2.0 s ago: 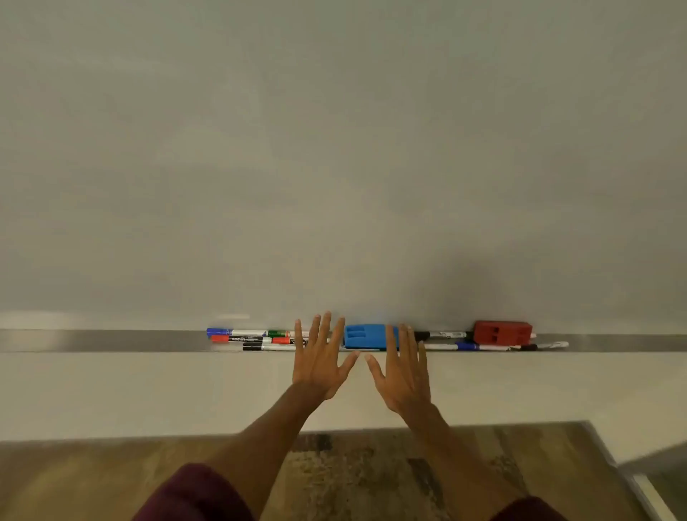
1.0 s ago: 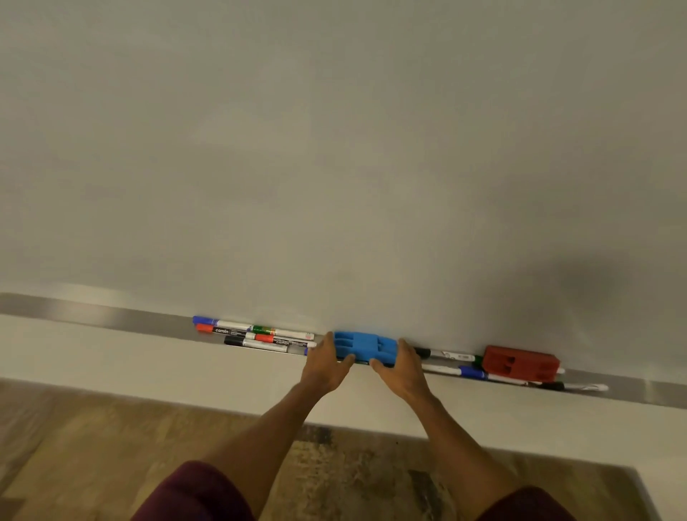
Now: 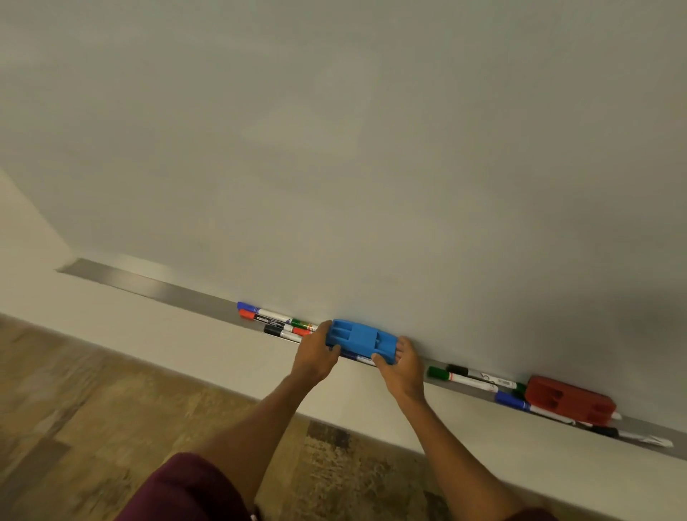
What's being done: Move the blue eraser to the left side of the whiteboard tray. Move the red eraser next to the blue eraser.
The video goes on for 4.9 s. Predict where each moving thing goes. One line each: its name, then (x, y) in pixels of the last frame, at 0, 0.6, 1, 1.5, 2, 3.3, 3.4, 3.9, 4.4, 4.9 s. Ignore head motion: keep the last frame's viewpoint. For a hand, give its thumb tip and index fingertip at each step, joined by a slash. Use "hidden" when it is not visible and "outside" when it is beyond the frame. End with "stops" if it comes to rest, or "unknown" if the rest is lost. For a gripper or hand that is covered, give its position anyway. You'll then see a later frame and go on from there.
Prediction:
blue eraser: (362, 339) (258, 311) (205, 299) (179, 294) (167, 290) stops
left hand: (338, 346)/(330, 321) (218, 314)/(221, 293) (161, 297)/(164, 278) (136, 294)/(139, 276) (140, 301)/(126, 271) (240, 373)/(250, 321) (249, 373)/(258, 321) (338, 391)/(335, 332) (443, 417)/(431, 366) (540, 418)/(519, 372)
right hand: (374, 356)/(390, 341) (251, 324)/(276, 306) (185, 312)/(213, 294) (148, 302)/(176, 291) (144, 297)/(167, 288) (274, 358)/(292, 331) (281, 346)/(299, 332) (359, 362)/(368, 343) (460, 390)/(463, 373) (546, 412)/(547, 392)

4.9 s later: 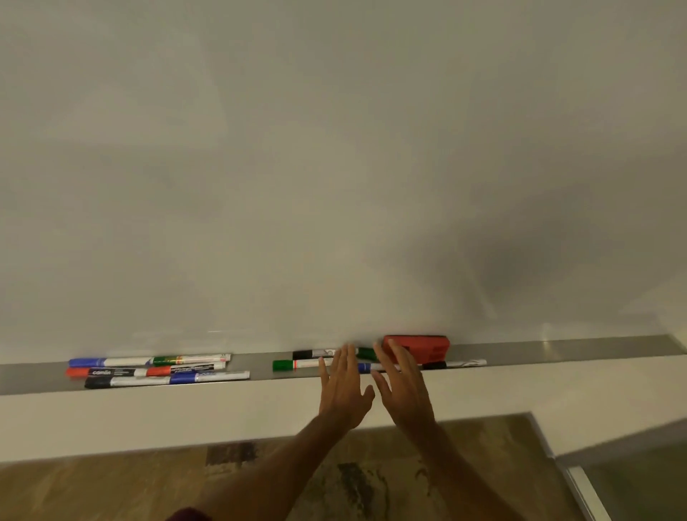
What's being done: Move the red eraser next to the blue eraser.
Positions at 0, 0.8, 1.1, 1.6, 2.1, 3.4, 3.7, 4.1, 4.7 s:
red eraser: (419, 348) (415, 349) (408, 347) (323, 356) (202, 361) (5, 371) outside outside outside
left hand: (373, 377)/(351, 340) (404, 377)/(385, 334) (396, 374)/(377, 332) (287, 374)/(285, 340) (151, 370)/(155, 341) outside outside outside outside
right hand: (374, 371)/(377, 350) (414, 351)/(448, 333) (407, 351)/(438, 335) (319, 377)/(342, 342) (200, 386)/(212, 347) outside outside outside outside

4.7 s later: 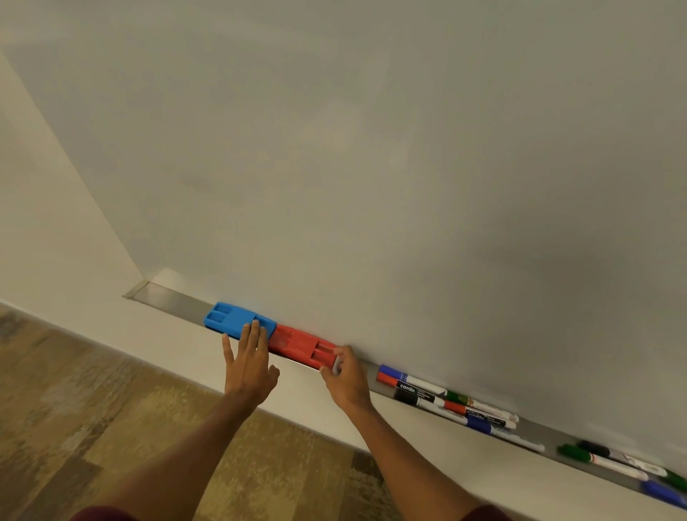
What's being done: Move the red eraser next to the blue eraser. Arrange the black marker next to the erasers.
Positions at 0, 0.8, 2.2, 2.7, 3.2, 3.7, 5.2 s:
black marker: (430, 407) (430, 407) (430, 409) (448, 430) (455, 444) (506, 454) (596, 475)
black marker: (623, 458) (623, 458) (623, 458) (623, 458) (623, 458) (631, 461) (576, 448)
left hand: (274, 365)/(260, 325) (407, 475)/(393, 404) (436, 405)/(432, 396) (454, 420)/(446, 409) (461, 434)/(458, 427) (516, 444)/(513, 437) (604, 471)/(598, 459)
right hand: (321, 366)/(332, 353) (444, 416)/(445, 401) (452, 424)/(455, 418) (506, 428)/(507, 426) (526, 439)/(527, 439) (596, 455)/(591, 451) (636, 473)/(622, 468)

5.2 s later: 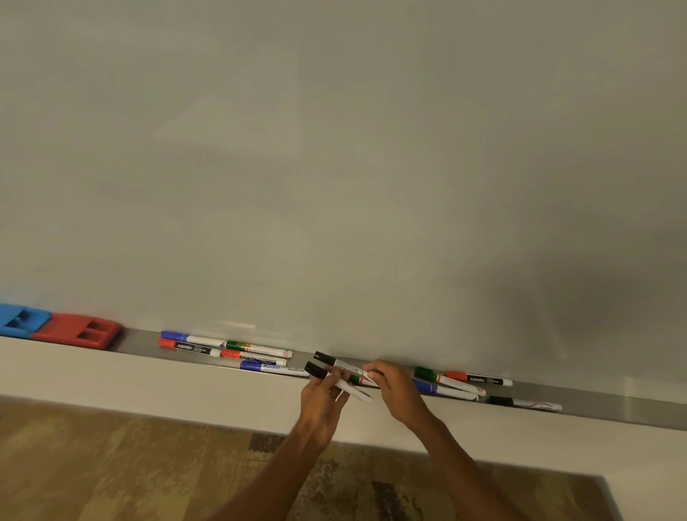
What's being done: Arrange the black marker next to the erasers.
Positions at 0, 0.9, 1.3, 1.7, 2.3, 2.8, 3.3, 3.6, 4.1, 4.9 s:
black marker: (338, 382) (375, 384) (397, 381) (393, 381) (393, 388) (341, 383) (284, 381) (242, 378) (178, 376) (126, 368)
black marker: (346, 366) (379, 375) (402, 373) (397, 373) (398, 381) (345, 378) (288, 375) (244, 370) (179, 367) (129, 360)
black marker: (524, 404) (524, 404) (524, 404) (517, 402) (439, 366) (351, 372) (288, 364) (245, 361) (180, 357) (133, 352)
left hand: (338, 377)/(341, 369) (376, 375)/(377, 367) (396, 372)/(400, 366) (393, 372)/(395, 365) (391, 378)/(397, 373) (343, 373)/(349, 367) (282, 369)/(286, 364) (245, 364)/(251, 363) (176, 360)/(178, 359) (122, 356)/(128, 355)
right hand: (369, 373)/(365, 372) (446, 382)/(438, 378) (529, 407)/(514, 393) (509, 405)/(503, 395) (431, 364)/(425, 355) (350, 364)/(342, 369) (285, 358)/(279, 353) (253, 357)/(241, 353) (177, 353)/(167, 349) (180, 363)/(197, 361)

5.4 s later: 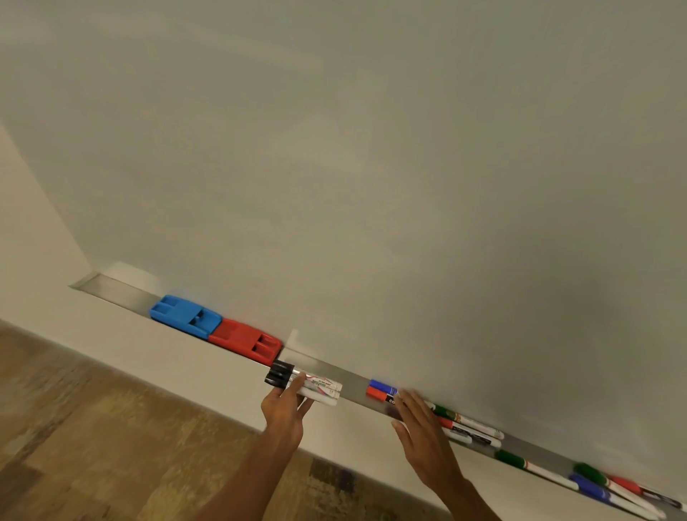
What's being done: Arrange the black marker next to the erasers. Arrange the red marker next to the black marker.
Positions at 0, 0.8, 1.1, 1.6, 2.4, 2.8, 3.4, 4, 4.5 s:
black marker: (302, 392) (313, 383) (324, 381) (322, 382) (316, 382) (320, 383) (304, 376) stops
black marker: (305, 385) (317, 375) (326, 374) (324, 375) (319, 375) (323, 375) (306, 369) stops
black marker: (308, 377) (320, 368) (327, 368) (324, 368) (319, 368) (322, 368) (309, 362) stops
red marker: (391, 400) (403, 406) (403, 406) (403, 406) (403, 406) (403, 406) (395, 403) (384, 396) (391, 416)
red marker: (470, 433) (468, 432) (468, 432) (468, 432) (468, 432) (468, 432) (468, 432) (468, 432) (484, 438)
blue marker: (453, 435) (439, 429) stops
left hand: (304, 378)/(300, 377) (313, 372)/(310, 367) (290, 360)/(279, 348) (315, 389)/(313, 365) (312, 414)/(309, 377) (317, 421)/(314, 379) (368, 434)/(361, 396) (369, 395)/(365, 390) (387, 401)/(388, 393)
right hand: (392, 419)/(393, 398) (343, 383)/(345, 374) (349, 383)/(351, 375) (340, 379)/(342, 371) (331, 378)/(335, 372) (334, 376)/(336, 371) (398, 439)/(401, 418) (391, 421)/(390, 405) (446, 421)/(443, 418)

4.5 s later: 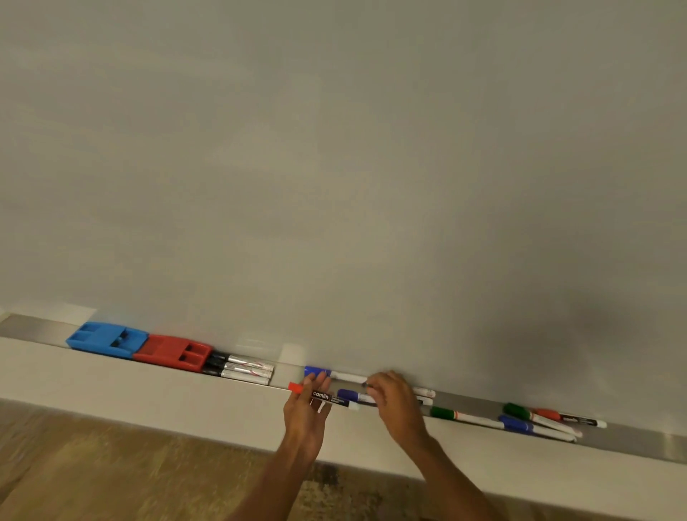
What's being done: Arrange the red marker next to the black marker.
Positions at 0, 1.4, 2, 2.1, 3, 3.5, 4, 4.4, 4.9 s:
red marker: (323, 396) (377, 408) (420, 408) (428, 408) (436, 409) (447, 421) (401, 408) (353, 409) (267, 404)
red marker: (418, 400) (382, 391) (416, 400) (423, 400) (430, 401) (441, 415) (399, 399) (354, 400) (272, 397)
red marker: (570, 418) (570, 418) (570, 418) (570, 418) (570, 424) (472, 402) (408, 392) (358, 393) (273, 388)
blue marker: (363, 397) (363, 397) (363, 397) (363, 397) (363, 397) (363, 397) (363, 397) (376, 400) (393, 404)
left hand: (313, 382)/(318, 375) (378, 398)/(377, 388) (421, 399)/(418, 385) (428, 399)/(424, 386) (436, 399)/(433, 387) (448, 412)/(445, 399) (403, 399)/(404, 388) (352, 393)/(352, 389) (264, 391)/(261, 389)
right hand: (373, 390)/(371, 388) (416, 402)/(410, 394) (485, 408)/(476, 399) (516, 411)/(507, 404) (576, 450)/(576, 433) (491, 412)/(484, 403) (423, 397)/(412, 389) (375, 395)/(363, 390) (332, 404)/(337, 395)

